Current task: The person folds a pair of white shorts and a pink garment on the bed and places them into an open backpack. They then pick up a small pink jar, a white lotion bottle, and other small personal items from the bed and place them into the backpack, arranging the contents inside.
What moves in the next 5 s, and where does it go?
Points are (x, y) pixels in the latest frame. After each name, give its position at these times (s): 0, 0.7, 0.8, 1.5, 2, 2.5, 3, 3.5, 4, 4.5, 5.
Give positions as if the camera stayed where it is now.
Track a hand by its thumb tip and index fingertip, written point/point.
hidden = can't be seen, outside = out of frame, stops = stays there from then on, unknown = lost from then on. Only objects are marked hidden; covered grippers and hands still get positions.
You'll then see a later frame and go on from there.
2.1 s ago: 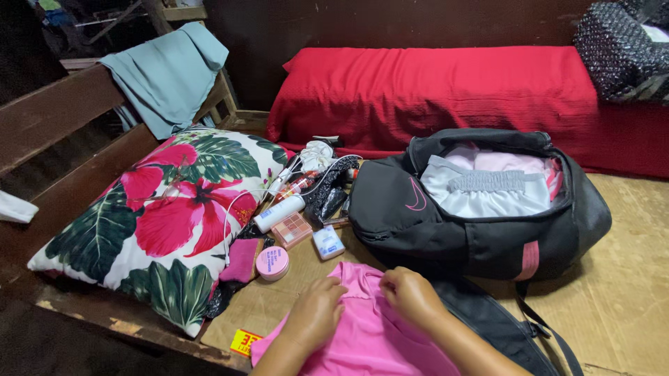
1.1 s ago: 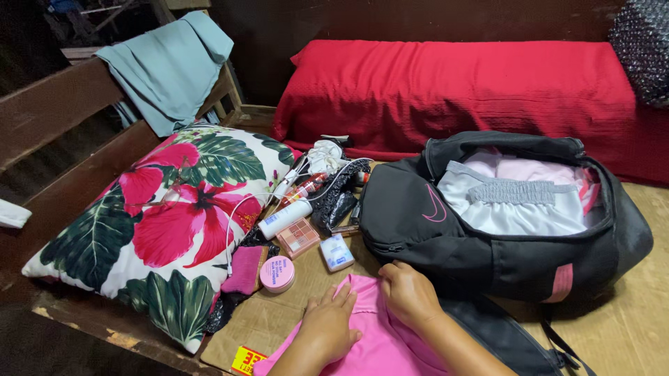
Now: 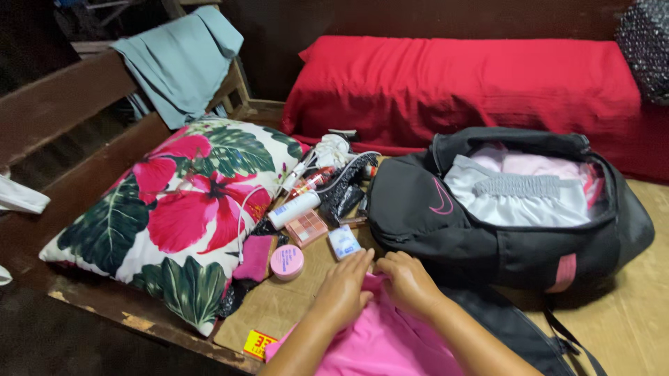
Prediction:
pink garment: (374, 339) (370, 357) (371, 357) (379, 358) (383, 357) (377, 354) (378, 350) (372, 315) (360, 316) (370, 319) (374, 320)
left hand: (370, 296)/(368, 249) (364, 328)/(365, 321) (360, 332)/(362, 323) (353, 374)/(358, 363) outside/(355, 374) (346, 351)/(341, 331) (345, 335)/(340, 327) (337, 276)/(335, 263) (292, 320)/(278, 302) (284, 315)/(277, 309) (288, 318)/(287, 304)
right hand: (386, 280)/(378, 274) (392, 341)/(391, 332) (394, 339)/(391, 332) outside outside (422, 360)/(416, 336) (425, 352)/(422, 341) (418, 285)/(413, 273) (355, 348)/(358, 302) (327, 354)/(334, 304) (310, 357)/(323, 300)

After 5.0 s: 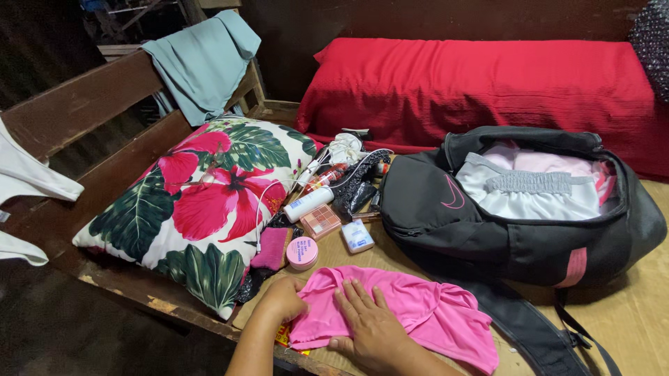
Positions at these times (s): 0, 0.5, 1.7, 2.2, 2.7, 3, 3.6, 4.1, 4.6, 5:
pink garment: (389, 313) (402, 315) (416, 310) (422, 313) (424, 313) (426, 314) (413, 311) (396, 307) (388, 306) (385, 303)
left hand: (304, 310)/(303, 297) (340, 295)/(338, 288) (390, 288)/(386, 288) (394, 307)/(385, 295) (387, 303)/(380, 302) (397, 308)/(383, 305) (400, 295)/(393, 296) (387, 285)/(382, 290) (358, 286)/(353, 283) (359, 304)/(347, 296)
right hand: (328, 346)/(339, 292) (338, 337)/(346, 291) (417, 322)/(401, 288) (466, 304)/(462, 279) (473, 317)/(483, 295) (477, 306)/(485, 308) (450, 293)/(448, 287) (411, 297)/(407, 285) (411, 299)/(408, 283) (388, 320)/(391, 288)

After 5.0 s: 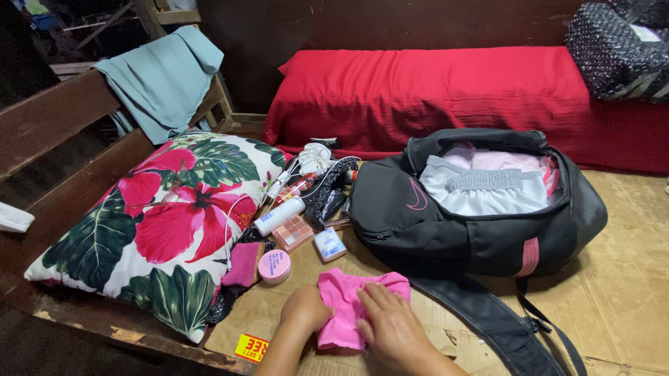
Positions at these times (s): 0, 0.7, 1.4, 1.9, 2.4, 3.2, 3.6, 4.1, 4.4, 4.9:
pink garment: (358, 307) (367, 299) (388, 306) (393, 304) (392, 309) (385, 310) (375, 297) (378, 300) (377, 300) (374, 295)
left hand: (332, 311)/(321, 304) (338, 293)/(336, 274) (393, 308)/(389, 304) (400, 359)/(401, 336) (382, 353)/(391, 327) (369, 296)/(372, 281) (357, 316)/(363, 309) (370, 313)/(363, 309) (367, 310)/(362, 305) (362, 303)/(358, 301)
right hand: (360, 324)/(362, 292) (343, 335)/(350, 295) (389, 286)/(389, 279) (404, 294)/(414, 277) (406, 291)/(396, 272) (395, 293)/(382, 269) (386, 320)/(374, 306) (385, 313)/(385, 304) (383, 312)/(393, 295) (380, 325)/(384, 313)

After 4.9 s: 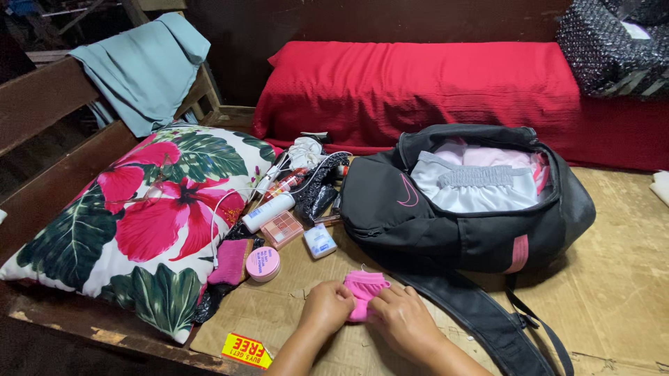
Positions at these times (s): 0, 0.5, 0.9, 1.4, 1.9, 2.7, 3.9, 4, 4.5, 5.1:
pink garment: (364, 294) (364, 290) (365, 287) (368, 287) (406, 286) (431, 303) stops
left hand: (352, 301)/(348, 299) (363, 300)/(356, 295) (361, 288)/(357, 287) (367, 298)/(361, 285) (399, 295)/(393, 291) (420, 299)/(422, 289) (413, 296)/(417, 305) (410, 291)/(421, 295) (436, 315)/(435, 313) (421, 329)/(420, 320)
right hand: (369, 324)/(374, 312) (370, 298)/(375, 289) (375, 307)/(374, 296) (368, 291)/(369, 278) (412, 271)/(405, 264) (442, 307)/(433, 294) (440, 308)/(442, 298) (439, 308)/(441, 296) (439, 311)/(441, 296) (441, 306)/(436, 290)

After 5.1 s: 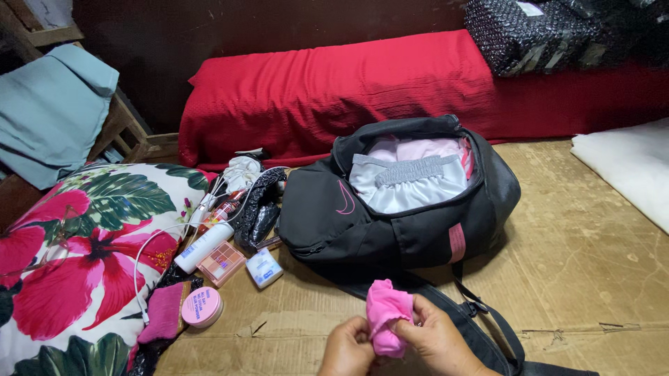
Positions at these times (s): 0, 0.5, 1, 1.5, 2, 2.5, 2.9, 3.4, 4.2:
pink garment: (388, 316) (381, 332) (375, 366) (390, 354) (377, 334) (375, 322) (381, 307) (373, 198) (438, 174)
left hand: (381, 345)/(379, 336) (357, 312)/(363, 308) (374, 343)/(372, 355) (369, 330)/(375, 330) (370, 331)/(367, 318) (361, 316)/(359, 303) (370, 314)/(374, 299) (360, 208)/(364, 203) (434, 176)/(422, 179)
right hand: (392, 321)/(387, 304) (393, 343)/(377, 323) unknown

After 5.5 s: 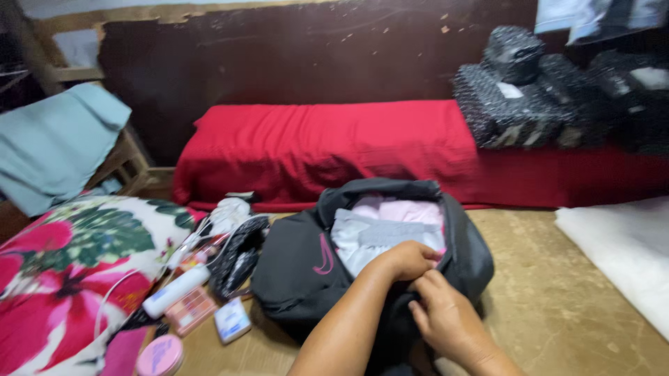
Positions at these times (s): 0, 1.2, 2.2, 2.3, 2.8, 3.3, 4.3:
small round pink jar: (160, 356) (160, 356) (271, 360) (286, 360) (307, 365) outside outside
left hand: (436, 267)/(442, 258) (223, 373)/(216, 350) outside/(256, 336) outside/(268, 335) outside/(262, 332) (262, 350)/(241, 314) (229, 323)/(235, 315)
right hand: (412, 304)/(413, 287) outside/(285, 361) outside/(281, 344) outside/(290, 336) outside/(309, 336) outside/(312, 350) outside/(308, 367)

